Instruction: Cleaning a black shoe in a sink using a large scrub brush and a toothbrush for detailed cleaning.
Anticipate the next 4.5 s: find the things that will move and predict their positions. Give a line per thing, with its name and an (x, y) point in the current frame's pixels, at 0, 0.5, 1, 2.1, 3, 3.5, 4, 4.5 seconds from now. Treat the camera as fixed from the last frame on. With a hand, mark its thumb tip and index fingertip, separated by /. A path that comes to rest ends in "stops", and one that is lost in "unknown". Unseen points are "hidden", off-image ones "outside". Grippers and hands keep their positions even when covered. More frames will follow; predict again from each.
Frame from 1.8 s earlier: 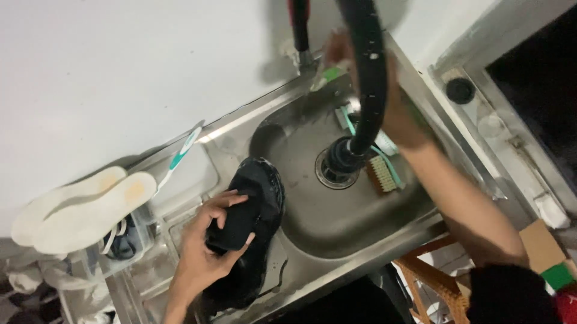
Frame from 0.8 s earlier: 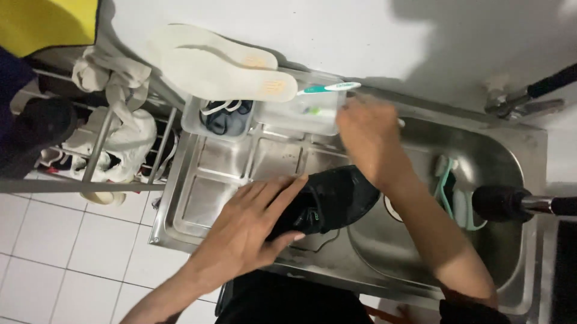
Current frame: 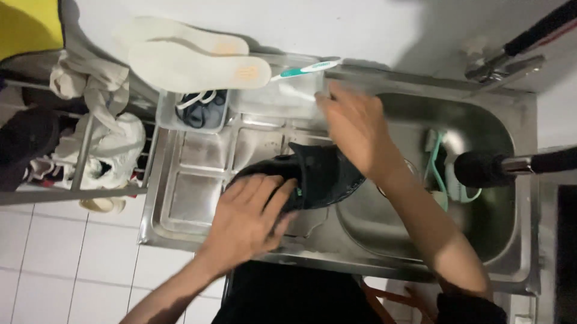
black shoe: (290, 180) (299, 174) (304, 183) (315, 199) (315, 158) (307, 167) (304, 166) (287, 185)
white toothbrush with green grip: (325, 99) (381, 192) (357, 208) (363, 187) (367, 187) (376, 174) (376, 171) (366, 184)
left hand: (290, 214)/(292, 178) (306, 214)/(306, 165) (323, 219)/(320, 148) (321, 158)/(317, 173) (333, 151)/(319, 125) (321, 157)/(317, 140) (314, 194)/(334, 177) (301, 213)/(310, 181)
right hand: (323, 111)/(328, 119) (376, 185)/(376, 189) (334, 202)/(332, 196) (359, 190)/(378, 184) (371, 184)/(390, 185) (370, 177)/(385, 176) (384, 175)/(403, 181) (372, 159)/(389, 179)

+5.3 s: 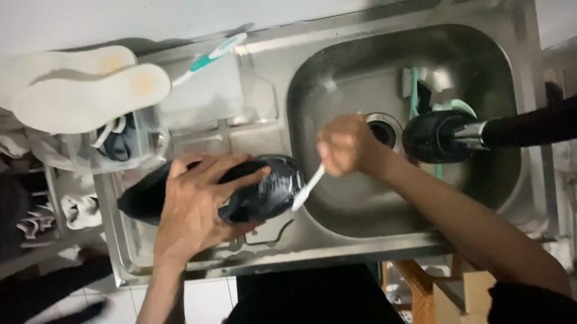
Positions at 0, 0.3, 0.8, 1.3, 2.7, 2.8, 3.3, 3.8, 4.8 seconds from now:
black shoe: (213, 191) (209, 188) (209, 192) (207, 200) (203, 193) (204, 201) (211, 206) (201, 218) (213, 201)
white toothbrush with green grip: (322, 169) (330, 153) (320, 144) (319, 151) (316, 140) (307, 181) (322, 165) (304, 202) (293, 199)
left hand: (262, 218)/(267, 169) (264, 219)/(266, 172) (269, 231)/(267, 168) (285, 212)/(252, 156) (277, 214)/(255, 146) (281, 217)/(254, 145) (273, 223)/(264, 170) (222, 243)/(219, 232) (235, 189)/(227, 191)
right hand: (332, 137)/(339, 149) (331, 136)/(330, 143) (323, 129)/(335, 149) (322, 129)/(321, 146) (320, 126)/(331, 152) (318, 137)/(330, 155) (324, 140)/(337, 152) (297, 197)/(322, 185) (295, 180)/(311, 174)

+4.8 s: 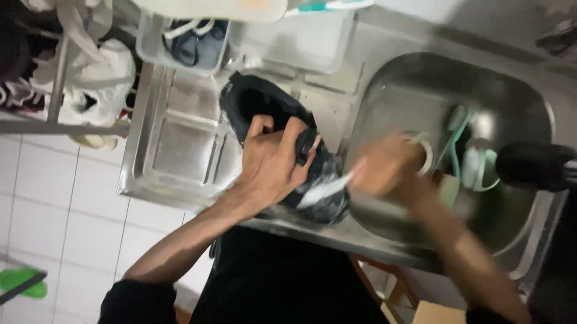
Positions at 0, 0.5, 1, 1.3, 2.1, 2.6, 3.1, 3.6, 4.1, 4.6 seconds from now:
black shoe: (285, 148) (297, 157) (294, 151) (293, 158) (307, 161) (300, 166) (302, 169) (306, 169) (308, 168) (326, 154)
white toothbrush with green grip: (346, 179) (350, 185) (363, 154) (348, 178) (355, 174) (361, 161) (362, 178) (359, 171) (350, 167) (398, 141)
left hand: (311, 145)/(306, 144) (319, 157)/(313, 150) (314, 165)/(307, 159) (309, 167)/(307, 160) (318, 161)/(328, 146) (310, 162)/(314, 160) (309, 158)/(316, 159) (313, 159)/(318, 161) (318, 157)/(319, 168) (301, 173)/(330, 144)
right hand: (363, 162)/(369, 163) (362, 168)/(370, 171) (356, 181)/(363, 180) (353, 169)/(366, 169) (336, 190)/(360, 172) (345, 184)/(359, 157) (354, 190)/(378, 163) (353, 177)/(371, 156) (344, 175)/(366, 157) (391, 148)/(399, 150)

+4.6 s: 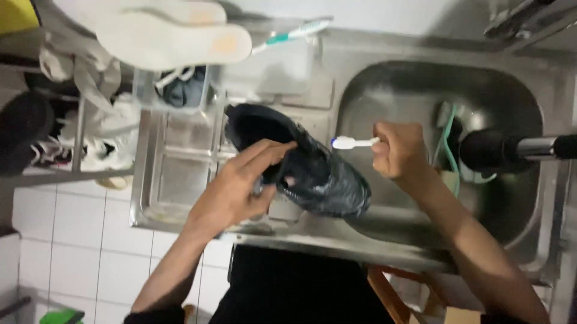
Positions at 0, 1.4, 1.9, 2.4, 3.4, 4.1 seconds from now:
black shoe: (296, 164) (315, 181) (291, 169) (283, 173) (281, 183) (253, 181)
white toothbrush with green grip: (373, 142) (397, 135) (380, 141) (351, 158) (363, 145) (314, 48)
left hand: (277, 185)/(296, 155) (366, 137)/(345, 121) (334, 152)/(352, 136) (333, 166)/(350, 129) (326, 167)/(345, 127) (297, 150)/(305, 145)
right hand: (366, 150)/(377, 150) (405, 129)/(397, 153) (371, 142)/(401, 156) (376, 132)/(389, 145) (372, 127)/(386, 141) (349, 56)/(330, 64)

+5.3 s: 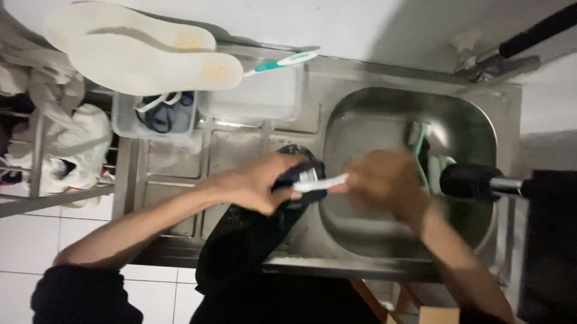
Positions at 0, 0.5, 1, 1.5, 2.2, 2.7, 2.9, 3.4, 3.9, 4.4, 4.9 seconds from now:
black shoe: (260, 221) (252, 217) (255, 221) (260, 218) (259, 209) (257, 216) (259, 209) (263, 214) (266, 216) (252, 217) (246, 225)
white toothbrush with green grip: (343, 180) (353, 171) (345, 181) (346, 181) (323, 185) (319, 188) (323, 195) (335, 193) (339, 185) (335, 180) (327, 198)
left hand: (301, 192)/(317, 172) (310, 204)/(320, 180) (310, 197)/(311, 166) (307, 180)/(312, 183) (293, 130)/(301, 156) (291, 129)/(301, 150) (295, 116)/(311, 148) (286, 126)/(291, 173) (298, 132)/(302, 169) (298, 155)/(297, 171) (298, 157)/(298, 173)
right hand: (355, 169)/(360, 167) (349, 177)/(355, 172) (345, 183)/(354, 183) (346, 185)/(351, 169) (329, 185)/(332, 178) (325, 182)/(328, 181) (329, 188)/(336, 187) (338, 196)/(341, 191) (327, 196)/(333, 192) (336, 189)/(343, 179) (341, 195)/(345, 191)

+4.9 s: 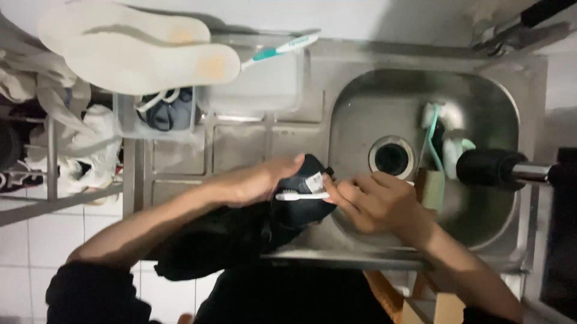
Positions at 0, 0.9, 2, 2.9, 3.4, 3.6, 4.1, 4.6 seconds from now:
black shoe: (251, 225) (257, 236) (262, 222) (258, 228) (258, 227) (257, 229) (258, 234) (253, 238)
white toothbrush with green grip: (332, 194) (354, 176) (344, 192) (377, 156) (367, 169) (374, 157) (373, 157) (355, 183)
left hand: (300, 154)/(302, 169) (312, 218)/(323, 178) (291, 162)/(316, 163) (300, 171)/(300, 206) (317, 183)/(319, 193) (314, 189)/(322, 195) (310, 185)/(321, 180) (314, 216)/(322, 190)
right hand: (345, 192)/(350, 186) (363, 172)/(364, 166) (345, 191)/(353, 189) (376, 168)/(383, 156) (358, 179)/(368, 167) (364, 168)/(375, 172) (365, 166)/(377, 164) (340, 193)/(360, 176)

